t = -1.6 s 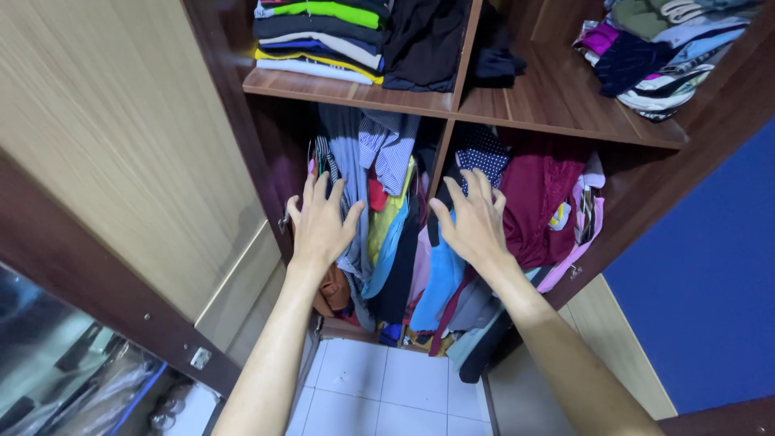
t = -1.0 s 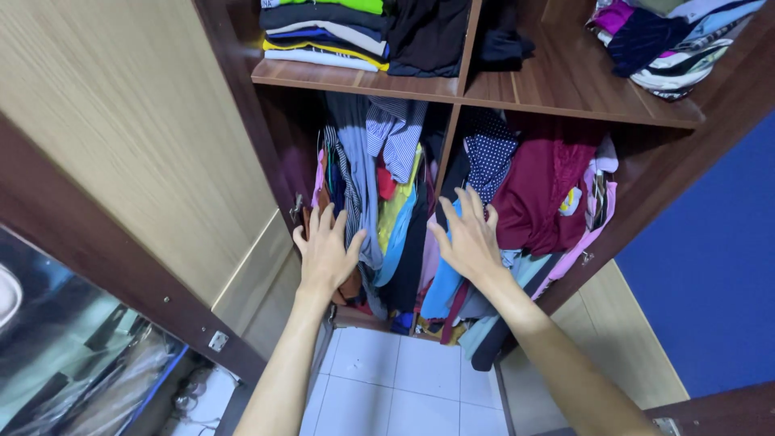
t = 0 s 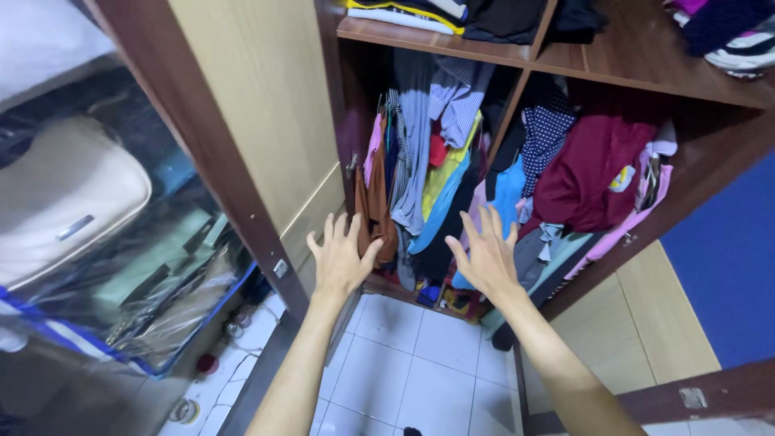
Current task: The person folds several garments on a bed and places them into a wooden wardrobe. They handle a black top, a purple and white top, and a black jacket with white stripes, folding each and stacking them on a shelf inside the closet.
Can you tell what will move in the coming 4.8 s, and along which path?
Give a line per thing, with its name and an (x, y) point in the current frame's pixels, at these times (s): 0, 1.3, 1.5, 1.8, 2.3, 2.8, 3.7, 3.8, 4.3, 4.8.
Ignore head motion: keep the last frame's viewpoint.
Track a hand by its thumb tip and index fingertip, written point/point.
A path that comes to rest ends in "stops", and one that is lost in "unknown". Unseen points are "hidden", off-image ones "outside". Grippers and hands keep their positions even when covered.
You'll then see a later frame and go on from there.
left hand: (381, 240)/(359, 216) (323, 289)/(287, 276) (312, 309)/(275, 301) (292, 347)/(250, 345) outside outside outside outside outside outside
right hand: (448, 238)/(462, 213) (381, 244)/(379, 222) (370, 255)/(366, 233) (347, 282)/(339, 259) (326, 354)/(313, 326) outside/(322, 409) outside outside outside outside

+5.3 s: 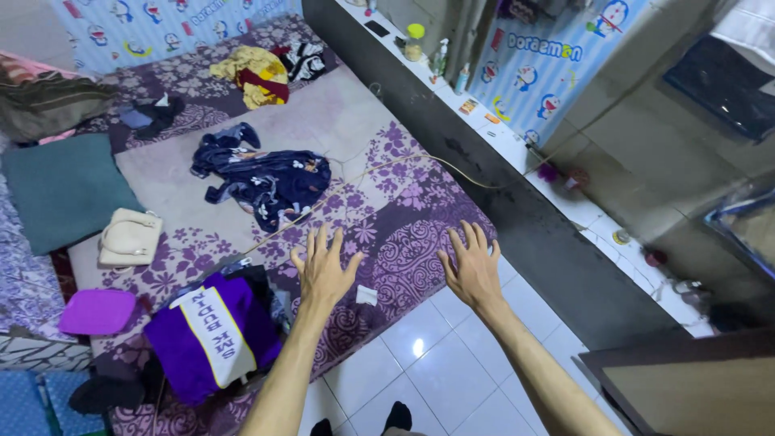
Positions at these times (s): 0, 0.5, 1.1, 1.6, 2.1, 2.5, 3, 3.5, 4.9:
purple and white top with lettering: (216, 335) (216, 335) (216, 335) (216, 335) (216, 335) (216, 335) (216, 335) (216, 335) (235, 333)
left hand: (359, 255)/(339, 232) (296, 277)/(276, 254) (223, 302)/(202, 281) (189, 322)/(162, 304) (186, 340)/(156, 328) (183, 351)/(154, 339) (178, 357)/(153, 347) (198, 353)/(170, 342) (217, 355)/(195, 356)
right hand: (439, 252)/(448, 231) (381, 265)/(390, 242) (310, 280)/(317, 256) (270, 290)/(278, 267) (264, 299)/(271, 276) (258, 314)/(264, 288) (243, 333)/(252, 308) (244, 329)/(252, 306) (260, 337)/(284, 318)

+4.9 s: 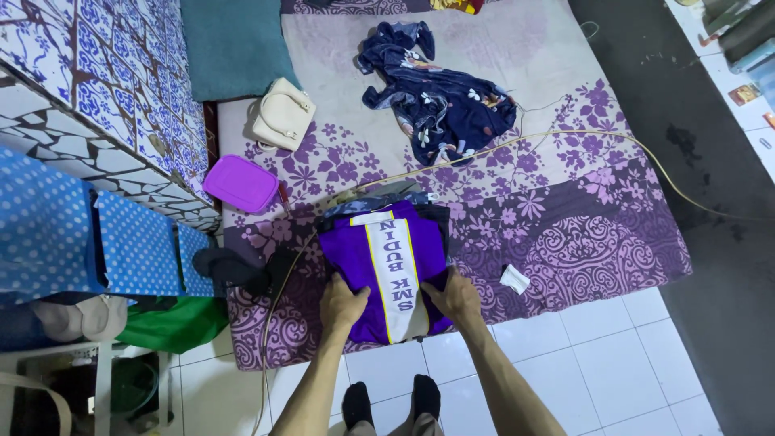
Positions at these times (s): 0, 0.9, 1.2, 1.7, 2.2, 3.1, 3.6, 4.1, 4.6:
purple and white top with lettering: (389, 270) (389, 268) (389, 267) (388, 269) (385, 269) (399, 272) (476, 272) (607, 299) (770, 361)
left hand: (366, 287)/(338, 275) (366, 302)/(342, 290) (371, 290)/(357, 283) (362, 262)/(338, 283) (350, 280)/(317, 248) (371, 291)/(365, 244) (441, 285)/(445, 235) (572, 300)/(586, 247) (732, 341)/(755, 290)
right hand: (420, 288)/(447, 276) (427, 285)/(448, 281) (418, 281)/(433, 265) (408, 280)/(432, 282) (407, 280)/(420, 266) (428, 286)/(435, 243) (508, 293)/(519, 246) (637, 325)/(662, 280) outside

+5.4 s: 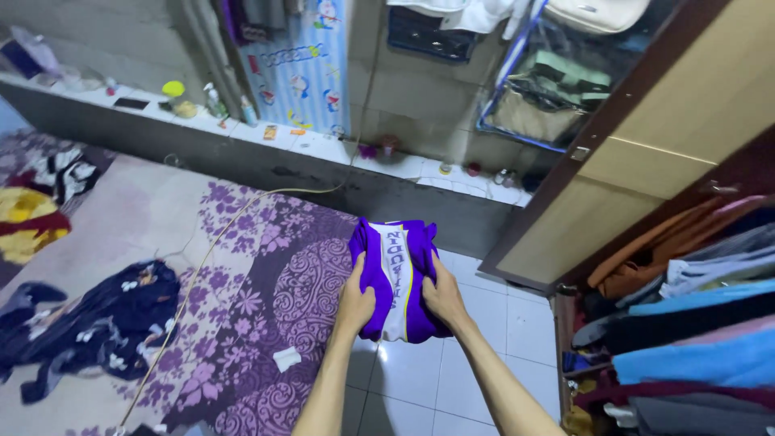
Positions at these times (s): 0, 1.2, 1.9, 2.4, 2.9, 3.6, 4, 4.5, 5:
purple and white top with lettering: (396, 279) (468, 239) (529, 246) (594, 245) (669, 235) (767, 201) outside outside outside
left hand: (368, 289)/(365, 251) (438, 236)/(453, 206) (501, 235)/(525, 211) (567, 230)/(591, 209) (639, 217)/(669, 196) (729, 172)/outside (771, 147)/outside outside outside
right hand: (429, 278)/(427, 245) (496, 250)/(511, 228) (557, 261)/(580, 245) (622, 263)/(647, 248) (701, 256)/(731, 239) outside outside outside outside

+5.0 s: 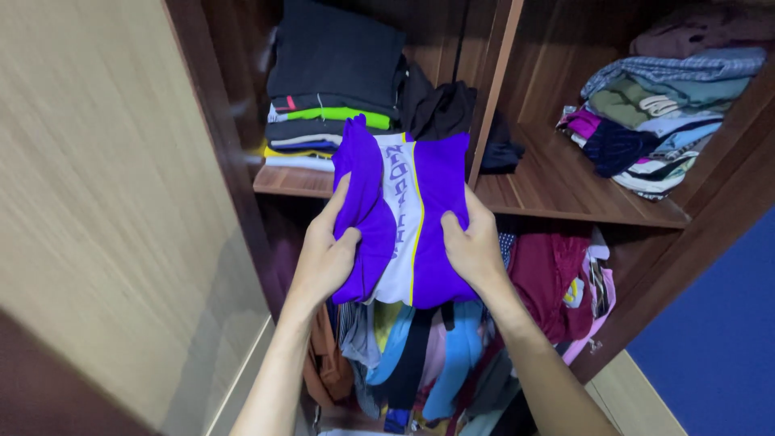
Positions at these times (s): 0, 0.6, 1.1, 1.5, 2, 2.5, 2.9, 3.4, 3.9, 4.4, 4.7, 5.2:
purple and white top with lettering: (402, 216) (417, 125) (419, 90) (422, 78) (425, 78) (432, 106) (438, 94) (435, 98) (431, 83) (427, 88) (427, 88) (446, 108)
left hand: (351, 234)/(352, 175) (372, 137)/(377, 80) (391, 83)/(398, 37) (389, 55)/(402, 17) (395, 51)/(403, 19) (417, 79)/(417, 57) (414, 67)/(420, 40) (418, 74)/(418, 55) (389, 52)/(390, 50) (384, 53)/(386, 54) (374, 49)/(382, 55) (369, 76)/(369, 57)
right hand: (448, 211)/(437, 175) (454, 127)/(453, 77) (448, 102)/(458, 55) (449, 90)/(459, 42) (462, 68)/(464, 45) (463, 96)/(468, 86) (475, 70)/(481, 69) (440, 99)/(435, 88) (409, 126)/(407, 95) (412, 99)/(414, 116) (408, 90)/(421, 61) (408, 116)/(410, 110)

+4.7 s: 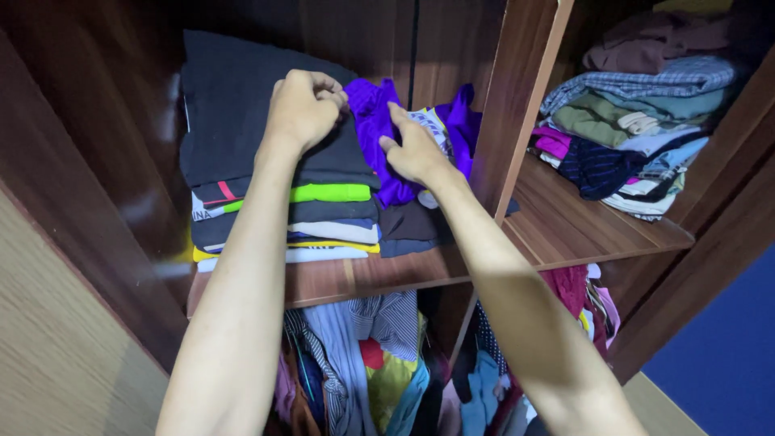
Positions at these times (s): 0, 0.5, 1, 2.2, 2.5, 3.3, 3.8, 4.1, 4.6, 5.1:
purple and white top with lettering: (413, 139) (421, 151) (418, 150) (425, 146) (430, 155) (448, 161) stops
left hand: (336, 97)/(347, 104) (331, 131)/(324, 106) (332, 131)/(326, 105) (339, 131)/(324, 108) (346, 137)/(324, 111) (350, 177)/(326, 150) (357, 226)/(326, 194) (368, 267)/(329, 237) (405, 337)/(365, 302) (499, 375)/(457, 330)
right hand: (381, 140)/(389, 101) (375, 165)/(373, 155) (361, 156)/(364, 133) (369, 174)/(419, 153) (381, 185)/(412, 165) (404, 227)/(414, 206) (423, 254)/(425, 217) (424, 281)/(429, 237) (474, 323)/(479, 275) (572, 351)/(569, 303)

